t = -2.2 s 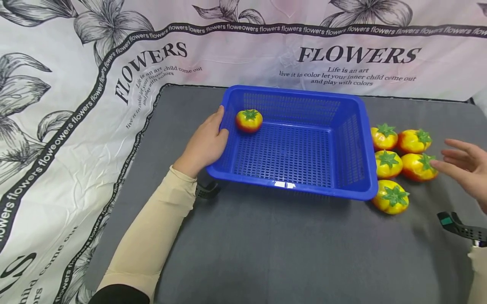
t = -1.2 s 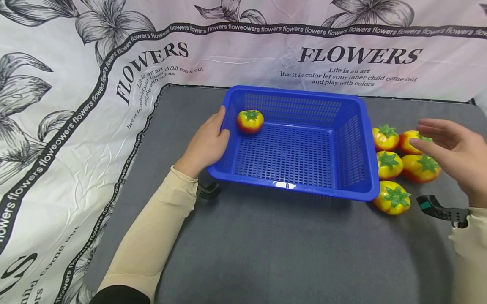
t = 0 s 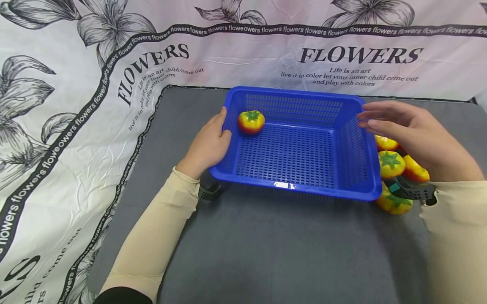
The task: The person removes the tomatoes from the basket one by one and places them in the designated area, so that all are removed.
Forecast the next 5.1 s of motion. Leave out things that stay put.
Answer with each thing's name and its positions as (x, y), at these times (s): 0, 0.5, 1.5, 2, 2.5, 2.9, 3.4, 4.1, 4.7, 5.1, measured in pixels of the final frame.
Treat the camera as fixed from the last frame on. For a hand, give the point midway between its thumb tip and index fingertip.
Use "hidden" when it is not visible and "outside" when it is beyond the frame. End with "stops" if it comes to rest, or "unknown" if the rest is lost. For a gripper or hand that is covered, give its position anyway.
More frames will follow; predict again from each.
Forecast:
right hand: (365, 119) (349, 114) (312, 115) (298, 111) (286, 108) (273, 110) (263, 112) (257, 113) (256, 124) (257, 124)

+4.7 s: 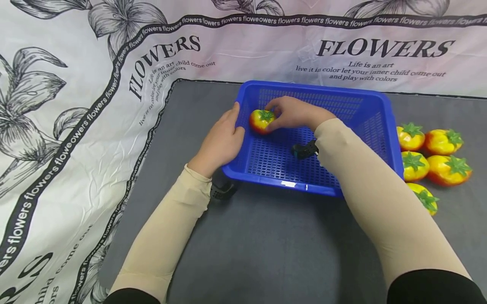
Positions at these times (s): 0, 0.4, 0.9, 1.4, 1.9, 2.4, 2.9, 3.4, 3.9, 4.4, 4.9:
yellow-red tomato: (263, 122) (263, 122) (267, 120) (276, 114) (291, 108) (303, 107) (309, 114) (315, 118) (320, 120) (342, 117) (357, 127)
right hand: (269, 120) (270, 121) (274, 119) (281, 114) (294, 109) (307, 106) (314, 112) (321, 118) (325, 119) (346, 116) (361, 127)

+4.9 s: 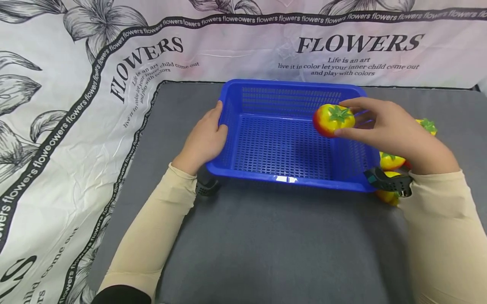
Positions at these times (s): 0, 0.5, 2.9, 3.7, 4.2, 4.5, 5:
yellow-red tomato: (334, 120) (353, 123) (438, 182) (429, 185) stops
right hand: (338, 120) (358, 124) (443, 181) (443, 186) (445, 181) unknown

